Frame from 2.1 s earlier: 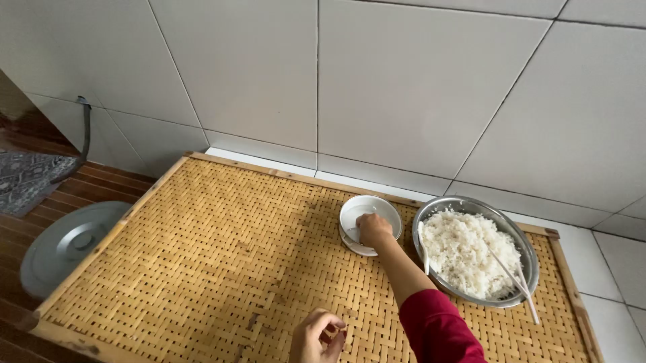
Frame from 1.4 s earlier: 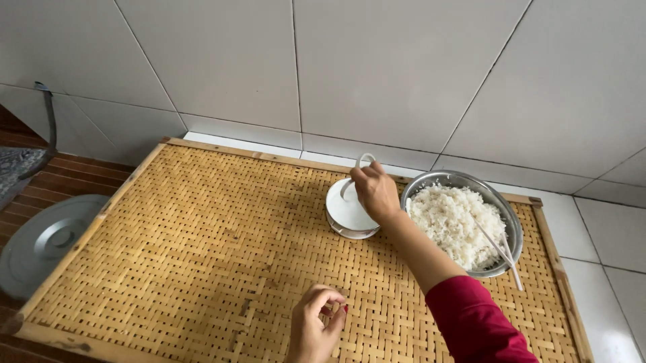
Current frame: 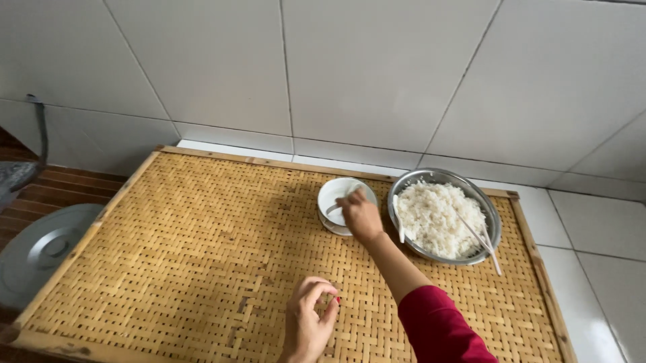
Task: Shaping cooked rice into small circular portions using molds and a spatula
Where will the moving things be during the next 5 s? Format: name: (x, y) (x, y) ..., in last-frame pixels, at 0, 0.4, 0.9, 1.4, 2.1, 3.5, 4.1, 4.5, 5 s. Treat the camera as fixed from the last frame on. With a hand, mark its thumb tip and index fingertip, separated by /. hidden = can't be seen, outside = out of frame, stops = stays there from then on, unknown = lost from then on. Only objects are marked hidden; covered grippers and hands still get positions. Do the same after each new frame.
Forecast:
white plastic ring mold: (354, 193) (357, 193) (342, 276) outside outside outside outside outside outside
white plastic ring mold: (334, 209) (341, 214) (337, 315) outside outside outside outside outside outside
left hand: (336, 301)/(334, 296) (336, 301)/(335, 295) (344, 334)/(331, 274) outside outside outside outside outside outside
right hand: (341, 207)/(337, 206) (353, 205)/(344, 203) (330, 295)/(326, 294) outside outside outside outside outside outside

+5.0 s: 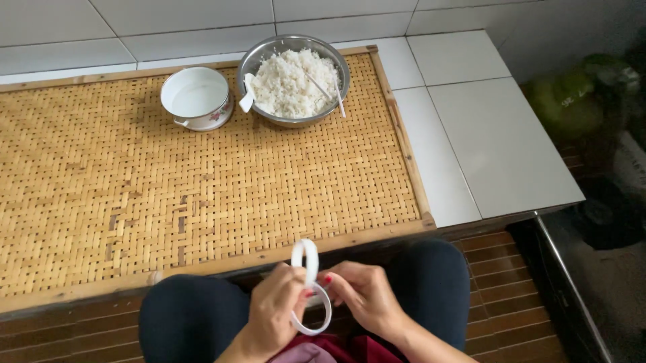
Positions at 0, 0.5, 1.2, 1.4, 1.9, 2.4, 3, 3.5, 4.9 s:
white plastic ring mold: (305, 260) (289, 213) (291, 214) (292, 213) (332, 225) (402, 204) (406, 207) stops
white plastic ring mold: (311, 309) (301, 248) (301, 246) (303, 245) (328, 262) (344, 245) (376, 208) (377, 214) (375, 217)
steel bowl of cooked rice: (294, 80) (294, 80) (294, 80) (294, 80) (294, 80) (294, 80) (294, 80) (294, 80) (326, 94)
left hand: (311, 287)/(311, 281) (296, 226)/(291, 227) (292, 226)/(294, 229) (295, 226)/(296, 230) (328, 235)/(330, 236) (335, 233)/(346, 224) (369, 206)/(372, 194) (370, 214)/(372, 198) (187, 130)/(167, 128)
right hand: (328, 279)/(319, 283) (371, 198)/(367, 190) (409, 211)/(415, 211) (476, 258)/(475, 251) (397, 221)/(392, 212) (412, 201)/(412, 195) (413, 205)/(416, 196) (413, 207)/(415, 198) (384, 101)/(387, 96)

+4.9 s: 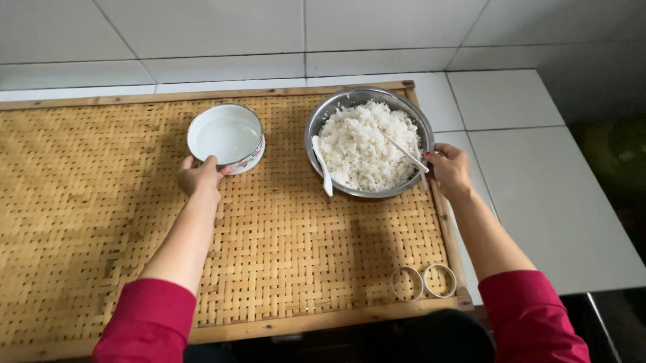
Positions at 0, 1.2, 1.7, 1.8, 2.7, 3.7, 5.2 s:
small white floral enamel pot: (226, 138) (277, 178) stops
steel bowl of cooked rice: (368, 141) (391, 157) stops
white chopstick: (405, 151) (440, 170) (404, 192) (404, 195) (364, 198) (344, 249) (204, 251)
white chopstick: (422, 173) (422, 173) (422, 173) (422, 173) (439, 163) (345, 249) (211, 246)
left hand: (210, 163)/(188, 157) (346, 206)/(352, 199) (398, 193)/(399, 193) (402, 192)/(398, 195) (353, 221)/(357, 219) (340, 271)/(336, 258) (219, 248)/(239, 221)
right hand: (430, 155)/(433, 149) (456, 191)/(451, 188) (404, 181)/(400, 185) (398, 183)/(394, 185) (431, 170)/(439, 164) (410, 148)/(408, 148) (300, 169)/(287, 162)

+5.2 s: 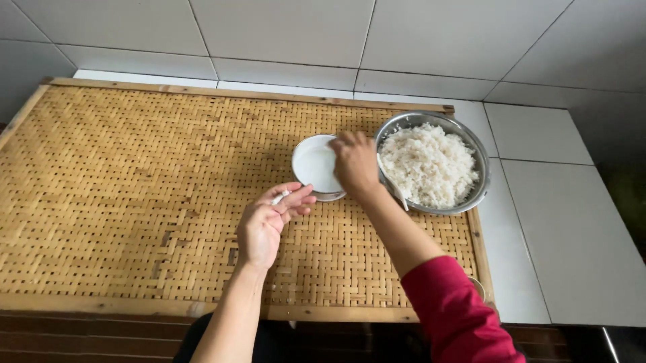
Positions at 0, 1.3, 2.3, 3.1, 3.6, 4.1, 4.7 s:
white plastic rice paddle: (394, 188) (497, 141) (430, 157) (409, 154) (416, 167) (425, 152) (417, 152)
white chopstick: (281, 197) (298, 196) (302, 202) (309, 206) (328, 195) (359, 171) (357, 177)
white chopstick: (286, 195) (327, 197) (326, 204) (331, 209) (342, 189) (371, 161) (370, 167)
left hand: (283, 204)/(300, 184) (301, 188)/(314, 192) (300, 189)/(316, 195) (310, 195)/(322, 199) (328, 186)/(335, 183) (364, 162)/(368, 158) (361, 170)/(366, 167)
right hand: (344, 156)/(333, 149) (499, 168)/(499, 153) (439, 177)/(431, 164) (424, 170)/(412, 163) (429, 186)/(425, 176) (434, 175)/(428, 163) (433, 175)/(425, 166)

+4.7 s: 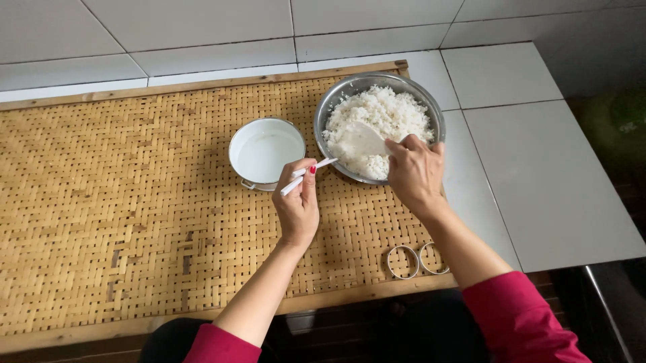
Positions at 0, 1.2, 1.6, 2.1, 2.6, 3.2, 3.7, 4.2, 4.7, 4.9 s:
white plastic rice paddle: (367, 139) (367, 152) (363, 152) (392, 161) (463, 239) (467, 253) (468, 258) (470, 260) (458, 249) (470, 246)
white chopstick: (307, 175) (313, 172) (309, 168) (317, 184) (363, 258) (391, 274) (424, 288) (417, 292) (408, 282) (404, 279)
white chopstick: (314, 166) (322, 160) (316, 158) (327, 172) (378, 247) (401, 266) (430, 278) (427, 280) (418, 271) (415, 268)
left hand: (310, 168)/(316, 162) (318, 162)/(326, 155) (314, 159)/(319, 153) (317, 176)/(324, 164) (364, 249)/(375, 243) (398, 268)/(405, 263) (437, 284)/(441, 277) (430, 287)/(434, 280) (420, 278)/(425, 269) (414, 274)/(420, 266)
right hand: (397, 153)/(387, 144) (392, 169)/(389, 159) (383, 170)/(381, 159) (417, 183)/(415, 169) (488, 266)/(484, 247) (495, 278)/(484, 259) (498, 275)/(489, 271) (505, 283)/(499, 282) (493, 267)/(485, 265) (501, 271)/(496, 263)

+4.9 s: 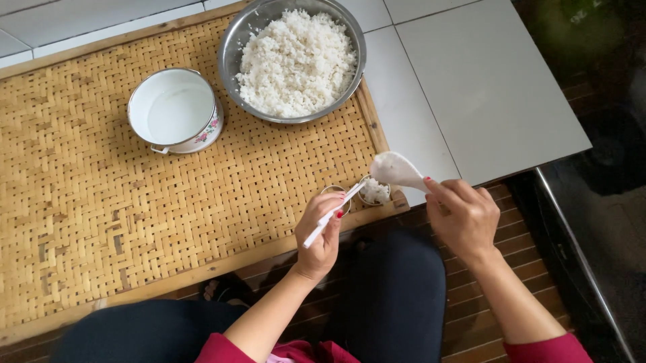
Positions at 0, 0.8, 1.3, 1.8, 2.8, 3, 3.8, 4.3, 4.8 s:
white plastic rice paddle: (400, 171) (298, 85) (305, 85) (305, 85) (305, 85) (305, 85) (305, 85) (305, 85) (298, 87)
white chopstick: (332, 215) (265, 208) (328, 199) (339, 212) (346, 210) (344, 210) (339, 212) (332, 211) (271, 207)
white chopstick: (342, 203) (283, 194) (355, 183) (461, 187) (440, 188) (444, 190) (432, 194) (413, 198) (285, 210)
left hand: (341, 209)/(349, 199) (260, 199)/(264, 194) (339, 190)/(347, 175) (345, 207)/(354, 204) (353, 203)/(358, 202) (353, 203)/(359, 203) (348, 204)/(354, 204) (346, 199)/(354, 193) (254, 197)/(267, 194)
right hand: (435, 192)/(430, 185) (331, 100)/(326, 86) (380, 170)/(379, 167) (466, 181)/(458, 185) (434, 182)/(426, 186) (444, 184)/(435, 185) (430, 190)/(423, 191) (401, 200)/(395, 194) (338, 98)/(333, 83)

